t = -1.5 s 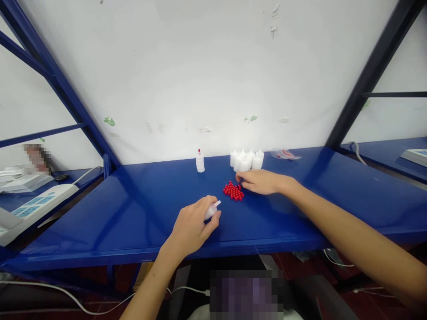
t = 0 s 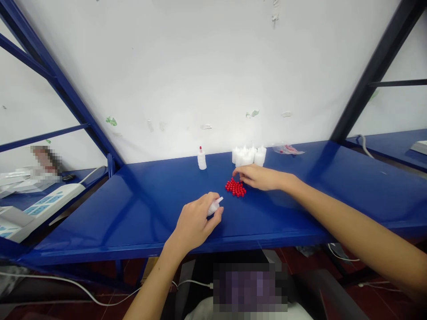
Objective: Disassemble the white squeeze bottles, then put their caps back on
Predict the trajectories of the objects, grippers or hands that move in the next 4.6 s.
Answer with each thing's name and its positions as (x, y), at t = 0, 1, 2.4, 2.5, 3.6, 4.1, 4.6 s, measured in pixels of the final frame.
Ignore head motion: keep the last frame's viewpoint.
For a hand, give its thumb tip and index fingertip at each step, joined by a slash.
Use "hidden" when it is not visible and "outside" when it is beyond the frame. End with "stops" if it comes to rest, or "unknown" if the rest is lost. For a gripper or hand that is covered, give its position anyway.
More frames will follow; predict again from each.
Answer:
white nozzle cap: (218, 202) (217, 204) (254, 175) stops
left hand: (220, 208)/(220, 201) (222, 210)/(220, 199) (221, 210)/(219, 208) (219, 212)/(218, 210) (217, 208)/(221, 207) (218, 207)/(219, 195) (216, 204)/(215, 209)
right hand: (242, 179)/(234, 179) (221, 202)/(223, 204) (226, 187)/(233, 190) (219, 205)/(224, 202) (247, 183)/(252, 186) (228, 189)/(232, 191) (247, 156)/(253, 164)

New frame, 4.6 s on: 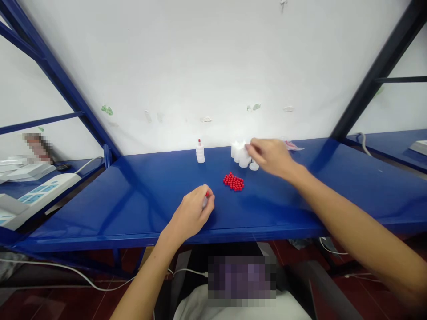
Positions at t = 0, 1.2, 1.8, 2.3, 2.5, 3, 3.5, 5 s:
white plastic squeeze bottle piece with nozzle: (206, 201) hidden (217, 202) (217, 202) (217, 201) hidden hidden (209, 202)
left hand: (213, 197)/(211, 202) (214, 200)/(210, 214) (216, 200)/(214, 212) (217, 201)/(214, 212) (217, 200)/(214, 211) (215, 197)/(213, 210) (219, 199)/(212, 215) (218, 202)/(215, 204)
right hand: (246, 149)/(251, 158) (216, 206)/(222, 207) (240, 173)/(248, 179) (236, 170)/(246, 180) (233, 171)/(242, 181) (216, 200)/(227, 200) (245, 149)/(247, 157) (215, 200)/(218, 197)

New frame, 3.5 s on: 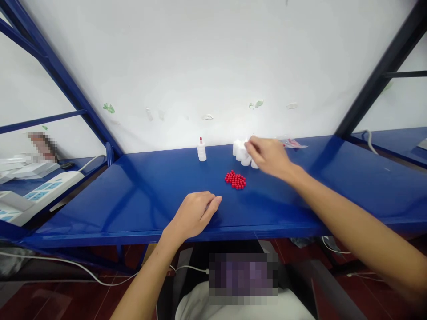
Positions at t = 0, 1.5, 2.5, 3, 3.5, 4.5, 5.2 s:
left hand: (221, 197)/(213, 213) (219, 200)/(217, 202) (220, 199)/(221, 197) (223, 201)/(222, 197) (223, 201)/(223, 198) (227, 204)/(213, 210) (223, 203)/(220, 200)
right hand: (247, 146)/(249, 155) (217, 198)/(219, 196) (222, 180)/(235, 188) (243, 170)/(247, 174) (240, 169)/(246, 178) (258, 141)/(260, 149) (233, 168)/(236, 170)

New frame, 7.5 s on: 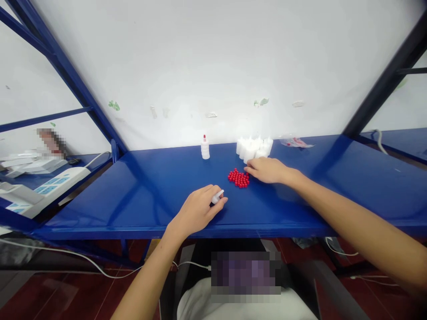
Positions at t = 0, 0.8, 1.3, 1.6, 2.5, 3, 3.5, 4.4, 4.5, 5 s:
white plastic squeeze bottle piece with nozzle: (218, 196) (217, 197) (218, 196) (218, 196) (217, 196) (222, 188) (261, 150) stops
white ribbed squeeze bottle: (205, 149) (205, 149) (205, 149) (205, 149) (205, 149) (205, 149) (205, 149) (209, 151) (209, 151) (217, 157)
small red tip cap: (204, 136) (204, 136) (204, 136) (204, 136) (204, 136) (204, 136) (204, 136) (210, 139) (210, 140) (222, 150)
left hand: (227, 199)/(219, 203) (227, 199)/(219, 203) (227, 199)/(219, 204) (226, 199)/(219, 203) (227, 199)/(217, 204) (225, 198)/(224, 187) (225, 198)/(225, 198) unknown
right hand: (245, 168)/(251, 173) (253, 168)/(247, 171) (244, 168)/(242, 171) (240, 170)/(237, 172) (236, 167)/(241, 174) (229, 178)/(233, 185) (267, 137)/(267, 143) (264, 141)/(264, 147) (263, 142)/(264, 148) (267, 138)/(267, 146)

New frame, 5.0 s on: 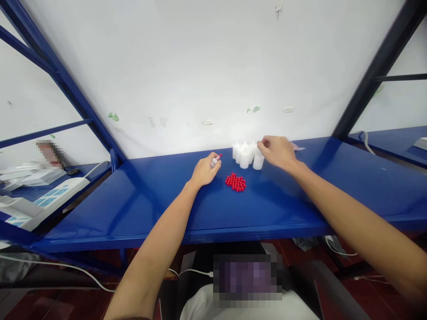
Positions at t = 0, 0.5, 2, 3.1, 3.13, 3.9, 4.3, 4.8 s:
white ribbed squeeze bottle: (214, 163) (213, 161) (226, 166) (224, 168) (224, 168) (224, 169) (220, 168) hidden
white nozzle cap: (216, 159) (215, 159) (229, 164) (228, 164) (228, 164) (232, 164) (250, 169) hidden
left hand: (220, 162)/(220, 161) (218, 161)/(218, 161) (228, 169)/(232, 166) (229, 169)/(232, 163) (229, 169)/(232, 163) (233, 169)/(231, 165) (224, 164)/(222, 174) (227, 164)/(225, 175)
right hand: (260, 144)/(261, 150) (260, 145)/(262, 152) (233, 162)/(236, 169) (241, 170)/(243, 177) (240, 170)/(243, 177) (237, 162)/(239, 168) (251, 166)/(255, 168) (230, 170)/(231, 171)

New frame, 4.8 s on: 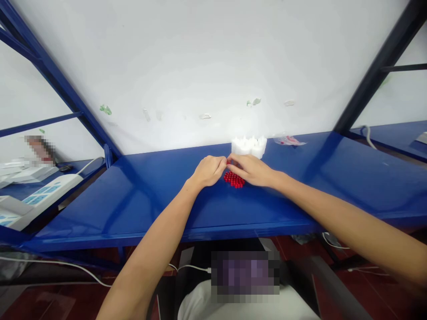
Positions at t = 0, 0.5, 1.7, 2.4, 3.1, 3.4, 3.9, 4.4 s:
left hand: (226, 160)/(223, 171) (228, 157)/(226, 166) (219, 156)/(214, 169) stops
right hand: (229, 166)/(230, 167) (227, 157)/(236, 168) (241, 170)/(250, 177) (247, 178)/(249, 179) (243, 170)/(240, 170) (246, 173)/(243, 174) (248, 175)/(237, 172) (243, 172)/(235, 173)

